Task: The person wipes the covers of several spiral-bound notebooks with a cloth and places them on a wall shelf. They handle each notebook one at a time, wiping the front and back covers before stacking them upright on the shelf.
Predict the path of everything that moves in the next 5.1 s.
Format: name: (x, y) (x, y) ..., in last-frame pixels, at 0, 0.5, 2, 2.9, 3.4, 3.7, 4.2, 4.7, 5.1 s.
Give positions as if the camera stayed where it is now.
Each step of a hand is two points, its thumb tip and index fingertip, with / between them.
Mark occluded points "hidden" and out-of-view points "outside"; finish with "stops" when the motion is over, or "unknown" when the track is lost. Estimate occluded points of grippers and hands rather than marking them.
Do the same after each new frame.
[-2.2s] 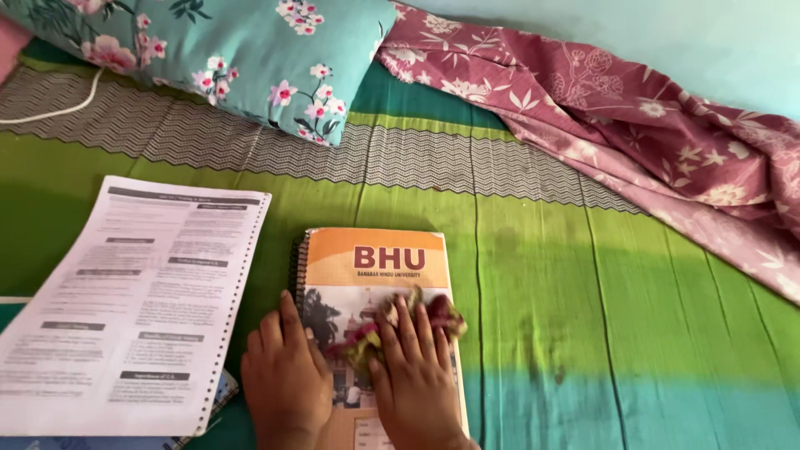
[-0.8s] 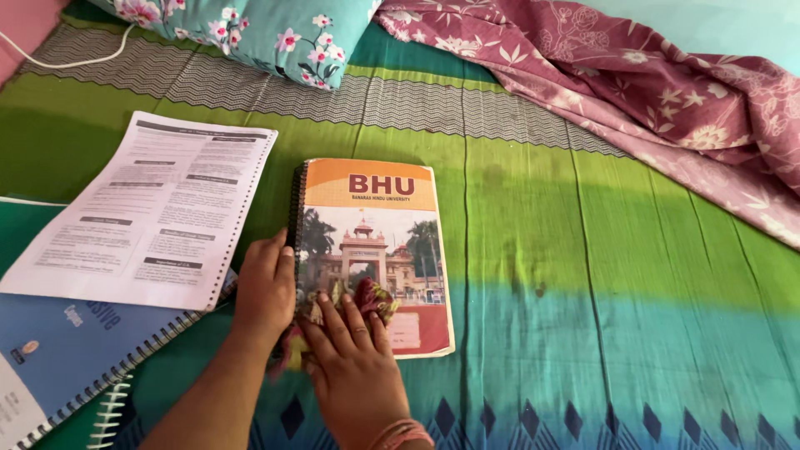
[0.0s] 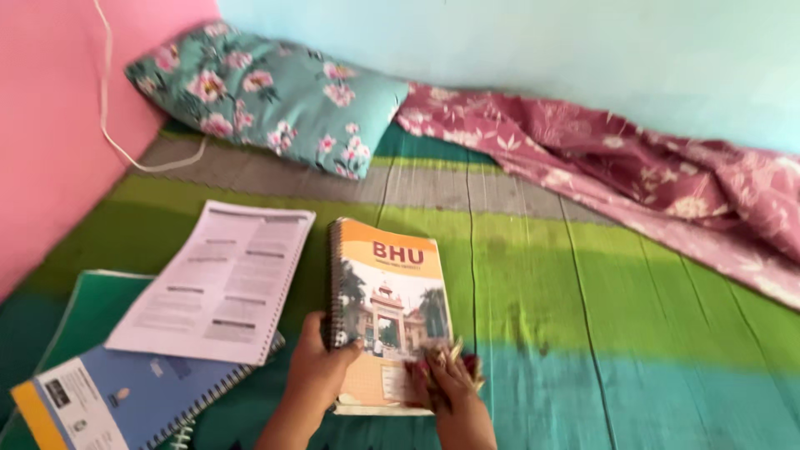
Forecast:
orange BHU spiral notebook: (391, 315) (380, 336) (394, 347) (381, 350) (387, 348) (391, 345) (405, 368) (421, 363) (357, 280)
crumpled pink and yellow cloth: (444, 373) (508, 364) (363, 269) (381, 334) (334, 401) outside (490, 426) (516, 415) hidden
left hand: (361, 338)/(332, 312) (411, 359)/(407, 330) (344, 390)/(342, 355) (316, 389)/(298, 341) (292, 368)/(288, 338) (326, 384)/(303, 344) (380, 385)/(343, 377) (395, 368)/(374, 349) (288, 325)/(265, 274)
right hand: (432, 395)/(433, 357) (506, 371)/(514, 340) (364, 285)/(362, 251) (382, 359)/(384, 318) outside/(309, 408) outside/(356, 448) (503, 424)/(510, 397) (527, 419)/(529, 392) (459, 273)/(428, 295)

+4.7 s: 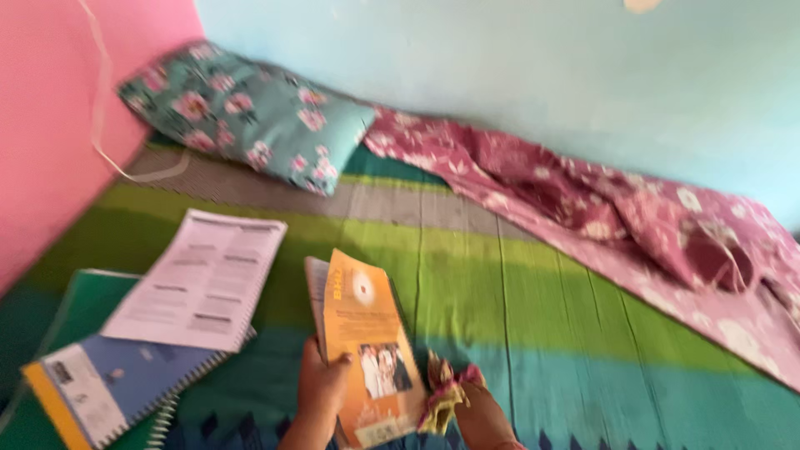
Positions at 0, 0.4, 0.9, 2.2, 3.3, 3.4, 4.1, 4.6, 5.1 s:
orange BHU spiral notebook: (369, 350) (318, 285) (107, 258) hidden hidden hidden hidden hidden hidden
left hand: (347, 354)/(332, 339) (261, 318)/(245, 282) outside unknown
right hand: (453, 395)/(458, 375) (395, 280)/(373, 296) (200, 188)/(192, 198) unknown

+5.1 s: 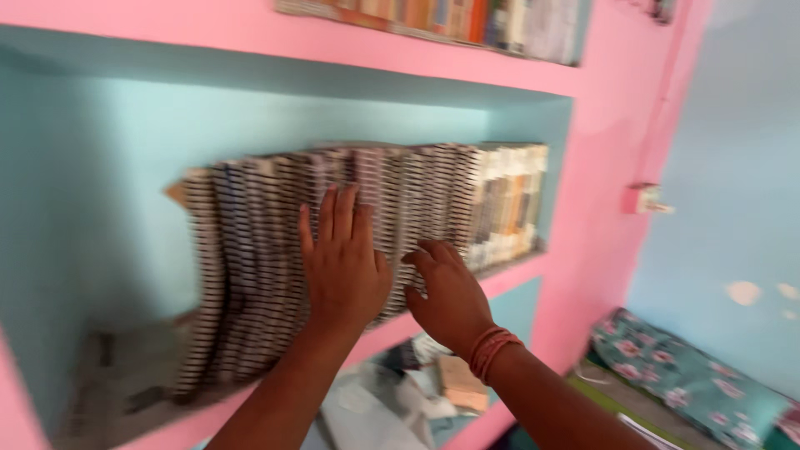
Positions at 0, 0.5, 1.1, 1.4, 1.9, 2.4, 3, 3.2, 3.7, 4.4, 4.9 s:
left hand: (370, 245)/(365, 208) (572, 307)/(571, 281) (693, 391)/(691, 371) (680, 414)/(682, 401) outside outside outside outside outside outside/(579, 448) outside
right hand: (410, 290)/(406, 260) (628, 357)/(614, 340) (778, 448)/(762, 433) outside outside outside outside outside outside outside outside

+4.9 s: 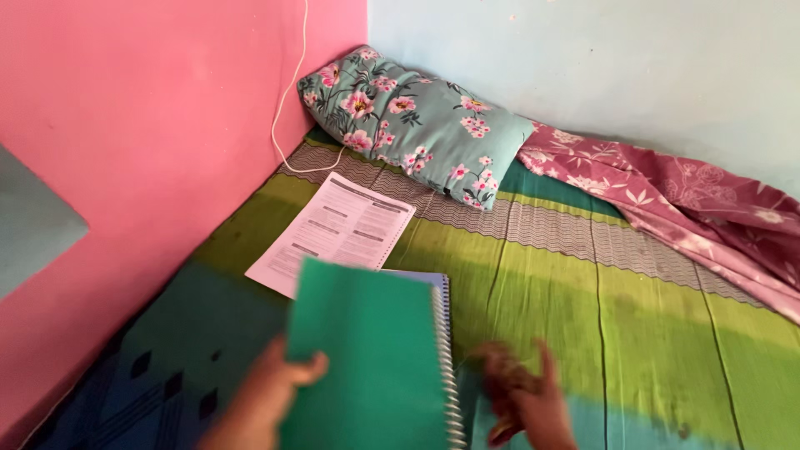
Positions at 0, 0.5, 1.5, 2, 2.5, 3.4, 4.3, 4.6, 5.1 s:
crumpled pink and yellow cloth: (502, 387) (437, 340) (403, 331) (342, 331) (339, 343) (433, 350) outside (473, 409) (458, 353)
green Rankers spiral notebook: (372, 369) (391, 379) (387, 372) (414, 375) (413, 363) (387, 386) (396, 412) (398, 412) (436, 334)
left hand: (326, 354)/(323, 335) (346, 383)/(342, 335) (344, 392)/(317, 352) (337, 394)/(328, 373) (346, 392)/(321, 355) (340, 390)/(318, 342) (333, 388)/(322, 345) (334, 387)/(321, 346) (331, 355)/(340, 346)
right hand: (512, 393)/(535, 343) (434, 373)/(444, 328) (409, 358)/(410, 309) (320, 367)/(315, 321) (334, 382)/(332, 342) (434, 373)/(438, 336) outside/(436, 425) (471, 432)/(500, 394) (462, 362)/(469, 308)

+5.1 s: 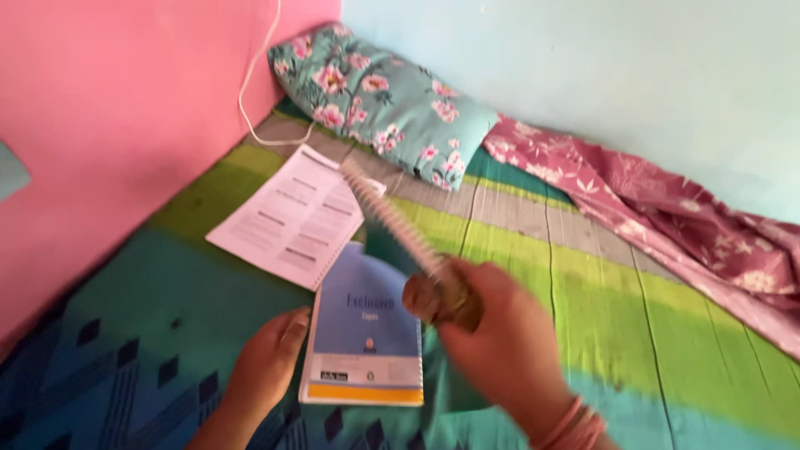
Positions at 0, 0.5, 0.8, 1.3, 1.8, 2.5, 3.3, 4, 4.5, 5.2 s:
crumpled pink and yellow cloth: (440, 297) (409, 345) (377, 352) (369, 283) (369, 265) (392, 284) (363, 335) (360, 372) (481, 347) hidden
green Rankers spiral notebook: (419, 281) (370, 350) (380, 352) (375, 348) (370, 349) (372, 355) (374, 364) (374, 361) (375, 360) (418, 279)
left hand: (302, 322)/(310, 315) (290, 333)/(293, 327) (290, 336)/(293, 332) (291, 338)/(291, 330) (292, 337)/(291, 329) (291, 335)/(288, 327) (289, 334)/(290, 324) (291, 332)/(290, 325) (292, 332)/(295, 326) (342, 284)/(331, 243)
right hand: (440, 312)/(448, 262) (417, 366)/(431, 302) (347, 407)/(344, 350) (334, 305)/(349, 268) (349, 283)/(354, 252) (368, 306)/(377, 271) (341, 378)/(345, 331) (328, 423)/(334, 368) (462, 384)/(478, 349) (444, 275)/(456, 247)

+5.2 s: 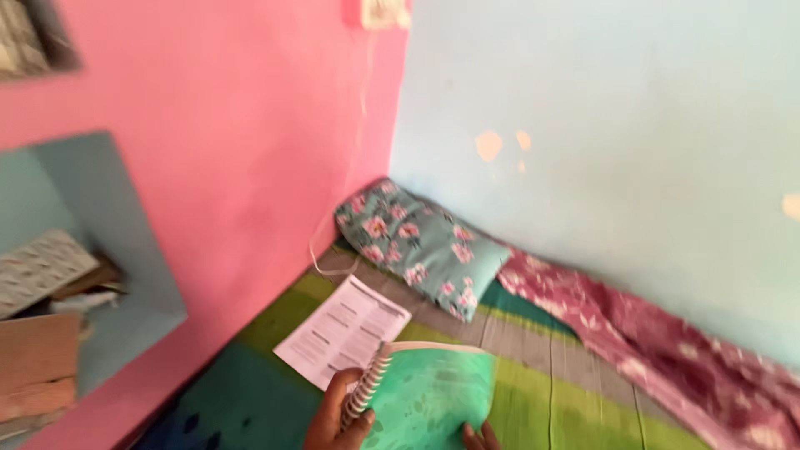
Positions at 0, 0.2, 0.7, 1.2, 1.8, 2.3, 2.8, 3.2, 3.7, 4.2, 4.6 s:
green Rankers spiral notebook: (425, 413) (391, 353) outside hidden hidden hidden hidden hidden hidden hidden hidden
left hand: (370, 413)/(366, 380) (323, 348)/(313, 305) unknown
right hand: (448, 407)/(461, 381) (420, 359)/(428, 318) (249, 183)/(286, 119) unknown

